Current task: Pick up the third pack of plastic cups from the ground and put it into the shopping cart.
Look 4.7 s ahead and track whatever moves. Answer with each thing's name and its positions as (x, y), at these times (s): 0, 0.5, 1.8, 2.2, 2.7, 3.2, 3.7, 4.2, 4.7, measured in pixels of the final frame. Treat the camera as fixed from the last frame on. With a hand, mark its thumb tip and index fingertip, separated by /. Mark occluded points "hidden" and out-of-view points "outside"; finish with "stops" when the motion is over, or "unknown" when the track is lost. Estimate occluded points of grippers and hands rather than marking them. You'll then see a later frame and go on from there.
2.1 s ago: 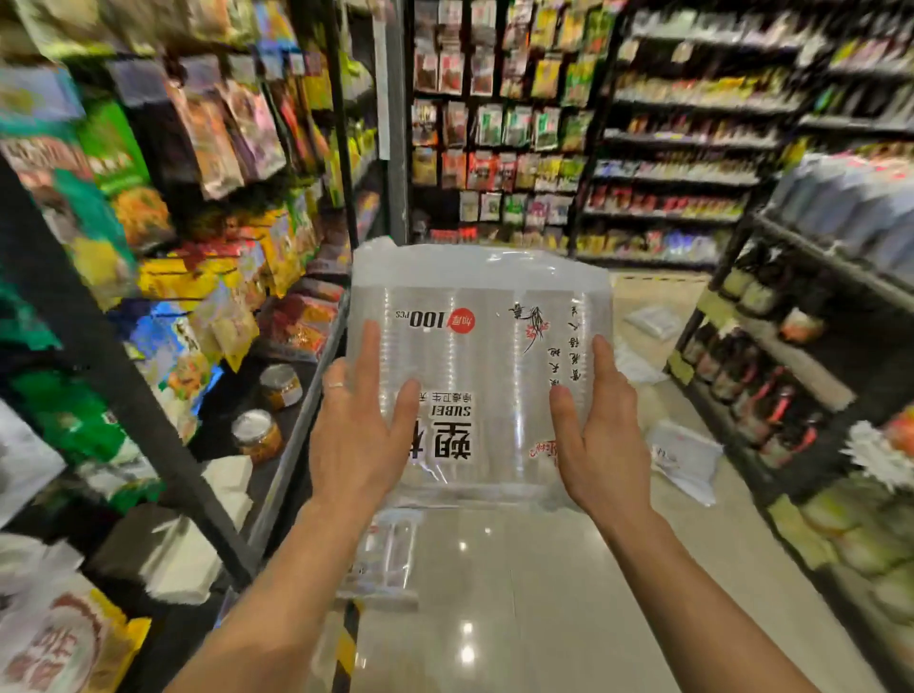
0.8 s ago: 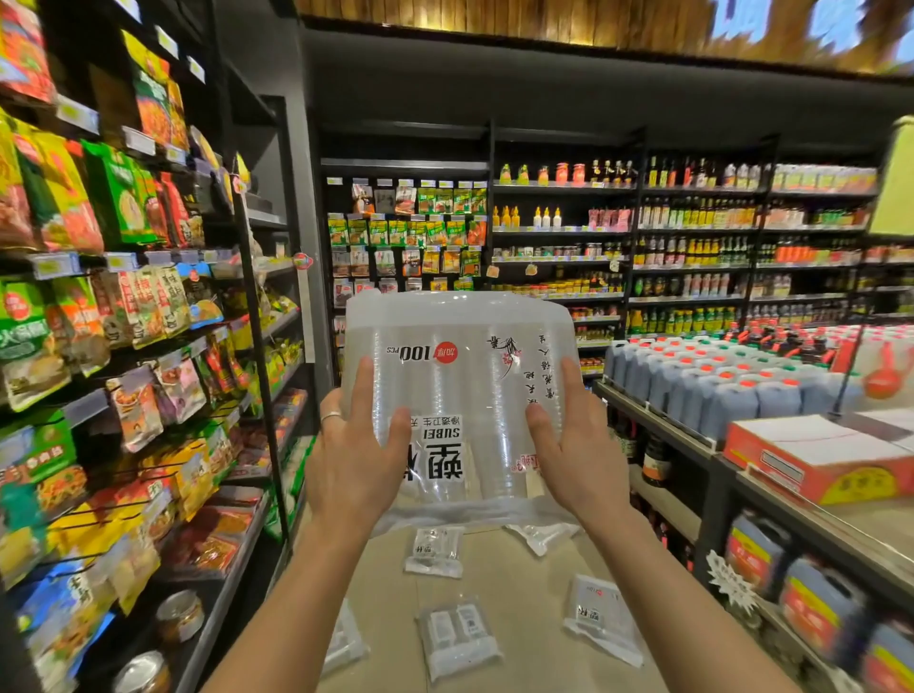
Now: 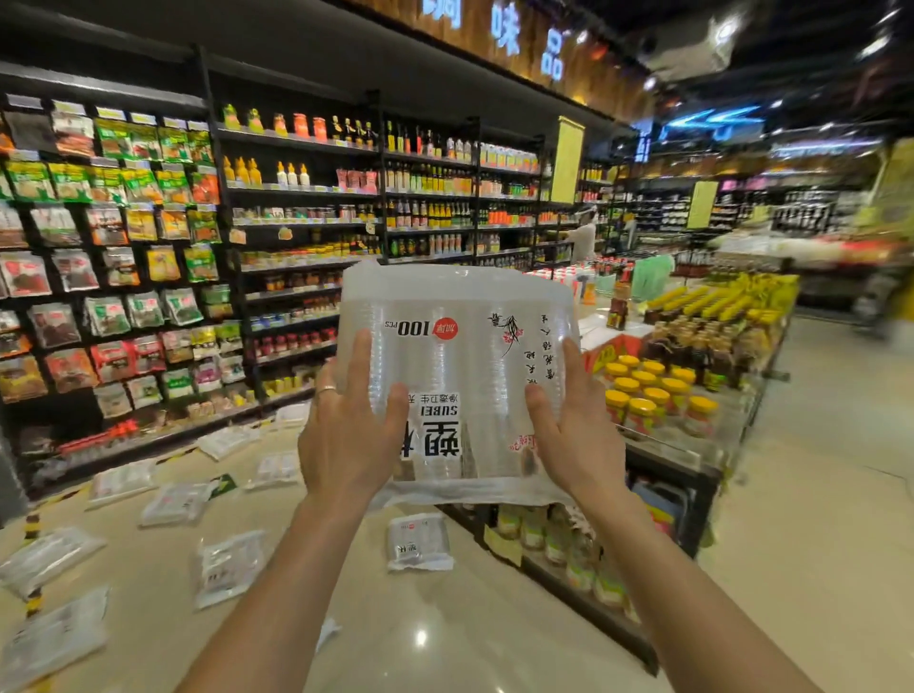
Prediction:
clear pack of plastic cups: (457, 383) (785, 389) outside outside outside hidden outside outside outside
left hand: (395, 378)/(354, 327) (669, 376)/(639, 323) outside outside outside outside outside outside outside
right hand: (534, 382)/(570, 334) (831, 406)/(889, 362) outside outside unknown

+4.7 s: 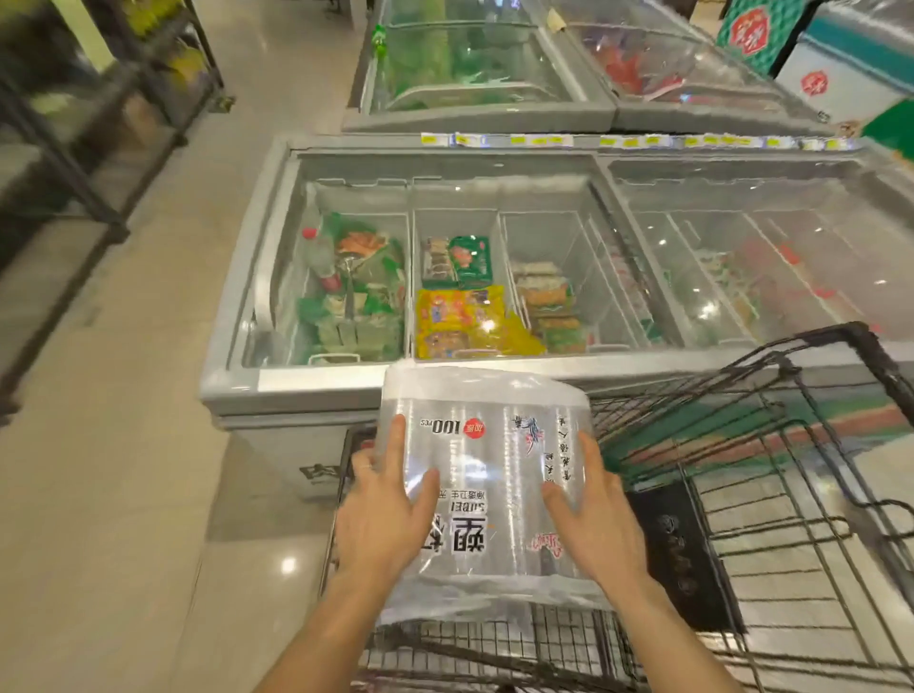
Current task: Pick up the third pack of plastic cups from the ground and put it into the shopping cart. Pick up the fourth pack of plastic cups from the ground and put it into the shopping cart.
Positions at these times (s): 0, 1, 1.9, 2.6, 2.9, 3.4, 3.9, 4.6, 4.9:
clear pack of plastic cups: (483, 486) (441, 515) (428, 520) hidden hidden hidden hidden hidden hidden
left hand: (431, 469)/(393, 415) (405, 509)/(378, 476) (241, 303)/(188, 250) unknown
right hand: (546, 485)/(585, 433) (485, 504)/(504, 469) (317, 293)/(327, 215) unknown

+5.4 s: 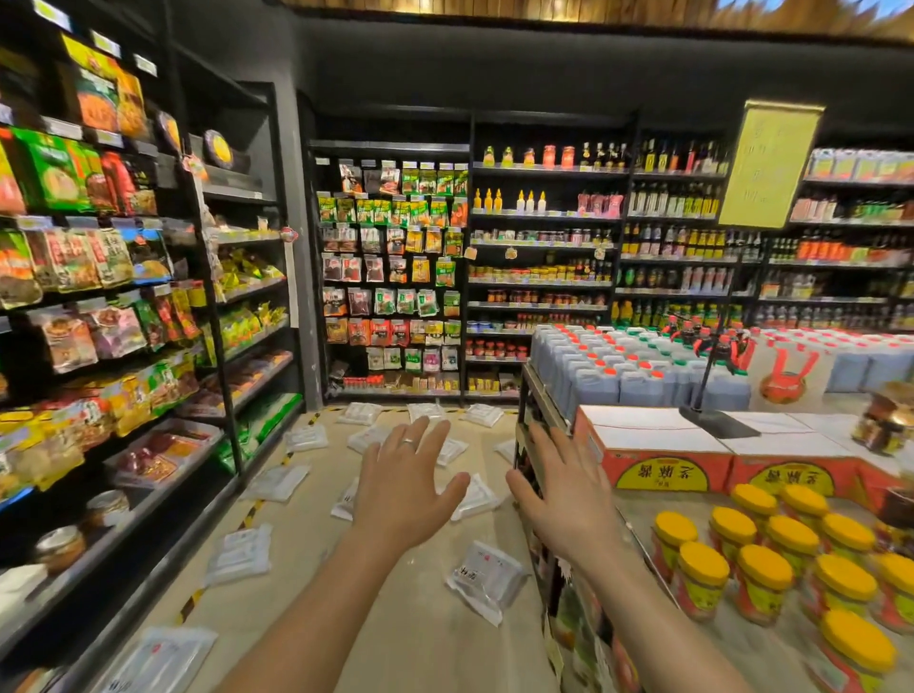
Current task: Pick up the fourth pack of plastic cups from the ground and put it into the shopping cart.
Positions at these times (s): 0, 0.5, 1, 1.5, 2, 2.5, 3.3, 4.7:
clear pack of plastic cups: (487, 579) (487, 579) (487, 579) (487, 579) (487, 579) (487, 579) (487, 579) (457, 385)
left hand: (466, 463)/(444, 411) (494, 400)/(481, 368) (508, 361)/(496, 339) (495, 356)/(488, 344) (476, 369)/(476, 364) (483, 418)/(481, 417) (469, 523)/(467, 518) (439, 375)/(432, 363)
right hand: (512, 461)/(535, 418) (523, 391)/(540, 369) (527, 357)/(540, 340) (511, 362)/(522, 348) (488, 378)/(501, 372) (489, 422)/(499, 424) (489, 541)/(501, 536) (469, 378)/(482, 367)

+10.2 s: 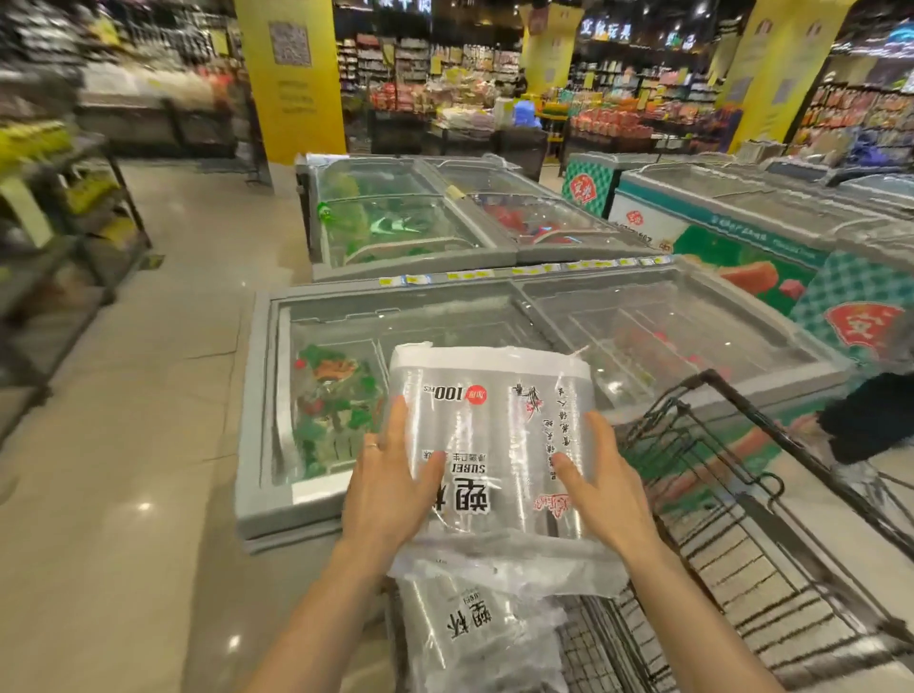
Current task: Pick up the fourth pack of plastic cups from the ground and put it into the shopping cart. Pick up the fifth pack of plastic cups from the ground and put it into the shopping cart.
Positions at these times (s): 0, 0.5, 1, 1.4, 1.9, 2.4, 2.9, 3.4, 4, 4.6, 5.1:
clear pack of plastic cups: (494, 464) (484, 543) (473, 582) (473, 598) (459, 600) (459, 600) hidden hidden hidden hidden hidden
left hand: (444, 443)/(399, 387) (455, 524)/(413, 487) (447, 573)/(406, 545) (443, 578)/(405, 546) (425, 529)/(391, 504) (176, 573)/(93, 532) unknown
right hand: (555, 451)/(588, 406) (528, 506)/(538, 468) (514, 548)/(521, 511) (510, 558)/(519, 522) (481, 514)/(482, 479) (252, 513)/(257, 436) unknown

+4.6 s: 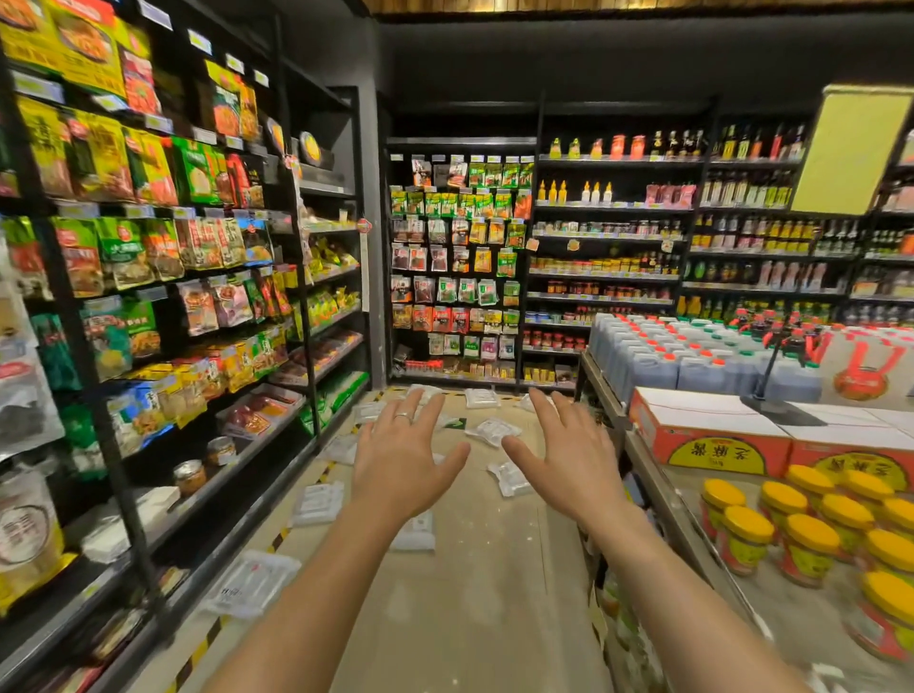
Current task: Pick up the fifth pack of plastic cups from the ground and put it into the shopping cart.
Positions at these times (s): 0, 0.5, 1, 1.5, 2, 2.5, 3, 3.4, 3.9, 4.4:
clear pack of plastic cups: (250, 583) (250, 583) (250, 583) (250, 583) (250, 583) (250, 583) (250, 583) (250, 583) (264, 573) (302, 443)
left hand: (461, 432)/(433, 381) (353, 380)/(341, 349) (321, 362)/(306, 344) (271, 376)/(252, 368) (221, 396)/(204, 394) (228, 438)/(214, 437) (244, 501)/(237, 496) (247, 552)/(245, 546) (252, 555)/(248, 547) (287, 435)/(282, 426)
right hand: (503, 426)/(531, 378) (382, 377)/(407, 349) (337, 356)/(350, 337) (289, 367)/(295, 354) (242, 394)/(247, 384) (247, 432)/(253, 430) (269, 502)/(279, 497) (271, 562)/(287, 551) (275, 564)/(293, 550) (319, 437)/(336, 429)

